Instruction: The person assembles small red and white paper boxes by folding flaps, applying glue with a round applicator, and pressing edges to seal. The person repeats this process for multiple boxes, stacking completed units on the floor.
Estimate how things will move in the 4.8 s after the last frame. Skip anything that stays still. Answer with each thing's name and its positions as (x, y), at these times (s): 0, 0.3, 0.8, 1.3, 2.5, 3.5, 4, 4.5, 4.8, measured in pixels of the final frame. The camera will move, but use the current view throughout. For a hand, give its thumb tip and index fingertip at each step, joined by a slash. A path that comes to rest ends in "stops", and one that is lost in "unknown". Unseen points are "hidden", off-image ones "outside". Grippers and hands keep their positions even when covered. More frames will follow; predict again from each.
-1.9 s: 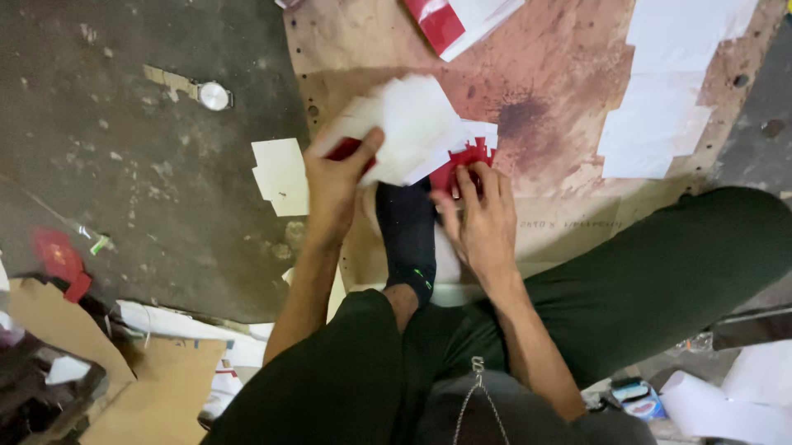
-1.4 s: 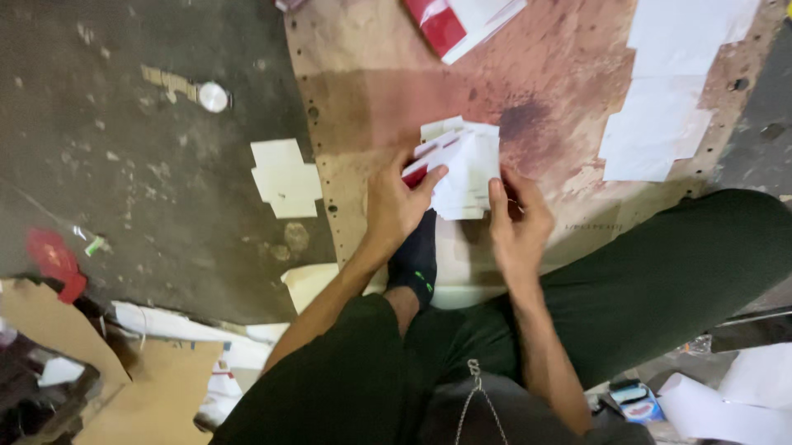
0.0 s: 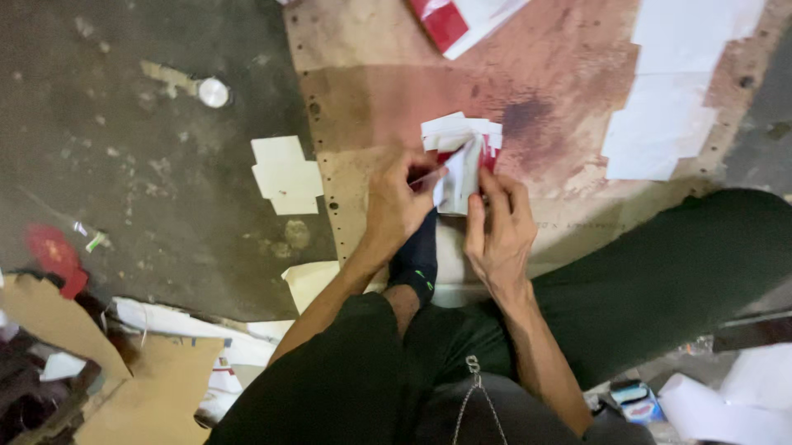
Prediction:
stack of unfolded red and white box blanks: (465, 20) (465, 20) (465, 20) (465, 20) (461, 4) (430, 181) (447, 165) (453, 159) (438, 201)
left hand: (429, 168)/(417, 154) (428, 161)/(414, 155) (442, 162)/(412, 142) (451, 179)/(435, 154) (442, 38)/outside (414, 189)/(414, 161) (417, 194)/(411, 154) (442, 225)/(434, 187) (413, 194)/(404, 190)
right hand: (472, 194)/(479, 170) (463, 201)/(471, 179) (473, 191)/(473, 184) (470, 197)/(476, 184) (503, 44)/(542, 15) (445, 194)/(487, 162) (485, 191)/(479, 174) (471, 209)/(470, 190) (479, 195)/(484, 172)

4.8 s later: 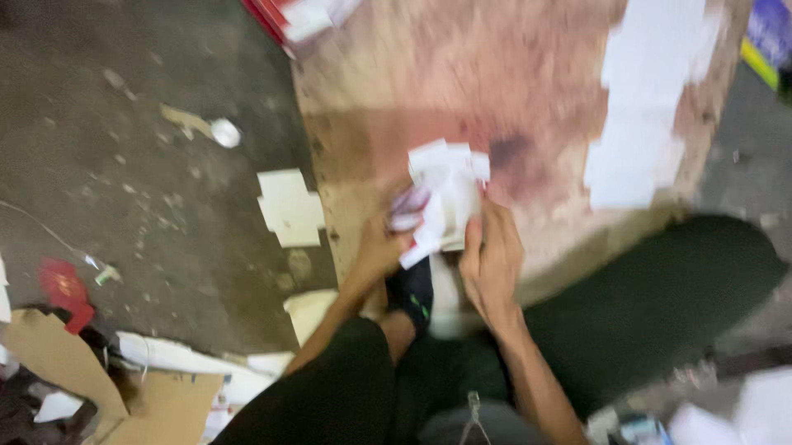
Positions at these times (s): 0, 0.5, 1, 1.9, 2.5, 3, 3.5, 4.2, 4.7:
stack of unfolded red and white box blanks: (433, 216) (435, 216) (427, 213) (431, 217) (404, 163) (405, 174) (401, 187) (425, 176) (419, 177)
left hand: (411, 216)/(402, 212) (412, 226)/(400, 186) (413, 203)/(406, 178) (419, 221)/(403, 194) (410, 228)/(408, 218) (387, 204)/(387, 182) (384, 195)/(376, 167) (414, 226)/(410, 197) (408, 207)/(402, 184)
right hand: (471, 214)/(475, 192) (460, 213)/(479, 182) (463, 221)/(474, 197) (454, 214)/(476, 182) (444, 229)/(455, 206) (445, 226)/(459, 203) (504, 222)/(516, 206) (459, 228)/(467, 206) (456, 226)/(464, 204)

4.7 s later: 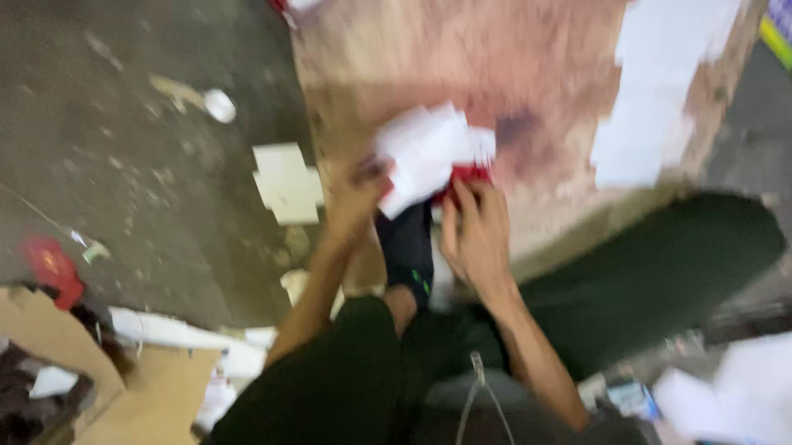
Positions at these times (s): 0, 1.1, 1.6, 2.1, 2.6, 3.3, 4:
stack of unfolded red and white box blanks: (418, 156) (422, 197) (423, 195) (424, 193) (421, 191) (422, 168) (417, 153)
left hand: (407, 187)/(401, 163) (407, 187)/(398, 171) (409, 181)/(396, 157) (411, 171)/(397, 141) (416, 166)/(404, 150) (411, 162)/(395, 143) (413, 164)/(392, 142)
right hand: (456, 207)/(465, 184) (452, 196)/(470, 171) (452, 195)/(466, 166) (453, 194)/(465, 162) (451, 193)/(466, 165) (450, 201)/(459, 176) (449, 203)/(458, 178)

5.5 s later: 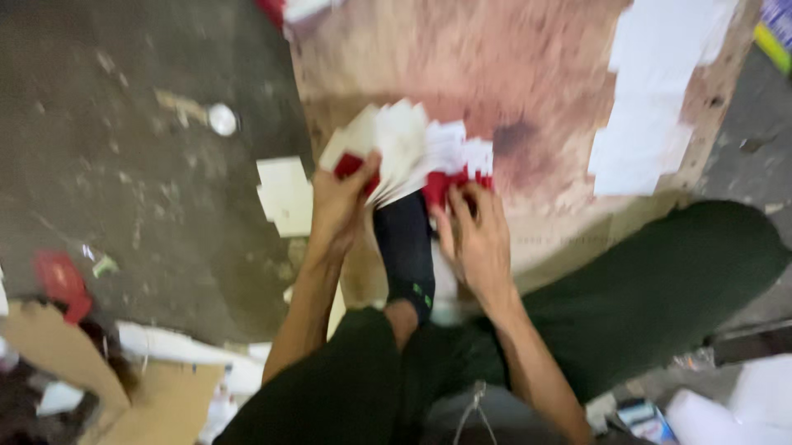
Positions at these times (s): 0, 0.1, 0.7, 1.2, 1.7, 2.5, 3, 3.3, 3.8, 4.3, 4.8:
stack of unfolded red and white box blanks: (377, 151) (420, 179) (418, 195) (407, 156) (397, 181) hidden hidden hidden hidden hidden hidden
stack of folded red and white boxes: (457, 163) (457, 163) (457, 163) (457, 163) (457, 163) (457, 163) (416, 187) (394, 220) (403, 205) (451, 220) (462, 206)
left hand: (400, 162)/(393, 163) (408, 170)/(399, 162) (413, 176)/(404, 172) (408, 173)/(398, 166) (405, 175)/(398, 161) (441, 205)/(441, 159) (438, 207)/(450, 129) (445, 190)/(436, 127) (443, 197)/(449, 188) (452, 204)/(456, 172) (469, 217)/(460, 148)
right hand: (439, 203)/(451, 180) (439, 198)/(450, 170) (444, 204)/(451, 185) (454, 202)/(454, 183) (447, 213)/(450, 177) (444, 145)/(471, 94) (463, 198)/(485, 169) (457, 206)/(483, 162) (458, 195)/(486, 152) (522, 163)/(518, 132) (517, 202)/(514, 148)

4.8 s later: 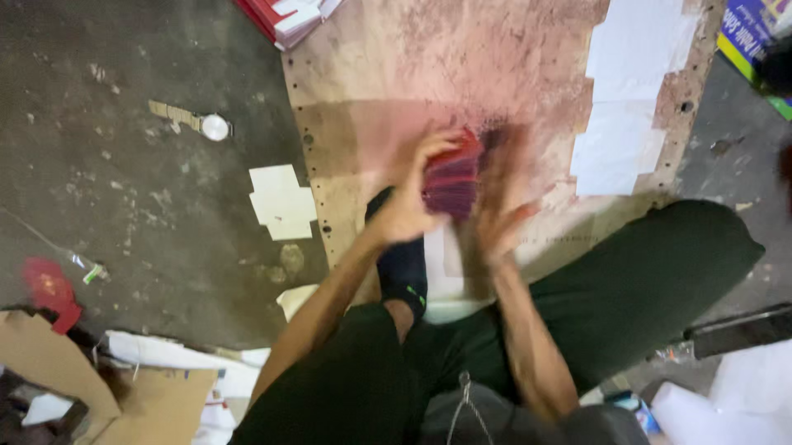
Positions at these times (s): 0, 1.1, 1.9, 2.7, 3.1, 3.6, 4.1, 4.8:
stack of folded red and white boxes: (450, 173) (432, 202) (426, 158) (431, 172) (410, 166) (420, 174) (424, 180) (423, 179)
left hand: (459, 210)/(451, 143) (422, 195)/(415, 161) (438, 189)/(396, 105) (424, 174)/(402, 133) (406, 161)/(414, 144) (410, 169)/(403, 134) (416, 166)/(410, 138) (422, 189)/(416, 170)
right hand: (504, 193)/(501, 144) (450, 158)/(465, 129) (431, 186)/(494, 116) (429, 179)/(496, 134) (430, 187)/(441, 136) (428, 196)/(460, 153) (432, 189)/(469, 138) (437, 193)/(441, 153)

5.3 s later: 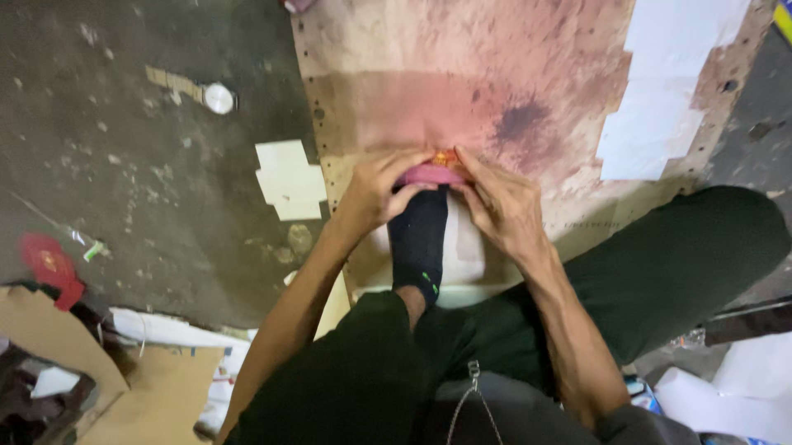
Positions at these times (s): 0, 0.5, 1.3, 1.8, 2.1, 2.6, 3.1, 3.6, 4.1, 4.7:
stack of folded red and white boxes: (436, 171) (460, 166) (448, 188) (440, 182) (458, 92) (488, 65) (600, 34) (594, 35) (611, 38) (622, 46)
left hand: (428, 189)/(427, 156) (438, 183)/(435, 159) (441, 177)/(447, 149) (444, 168)/(447, 140) (415, 130)/(432, 86) (430, 100)/(450, 61) (602, 33)/(609, 7) (560, 38)/outside (564, 64)/(610, 26) (575, 80)/(587, 34)
right hand: (459, 188)/(467, 143) (458, 174)/(479, 135) (457, 163)/(467, 132) (482, 144)/(491, 121) (448, 132)/(495, 77) (538, 63)/outside (559, 62)/outside (552, 62)/(658, 8) (592, 50)/outside outside

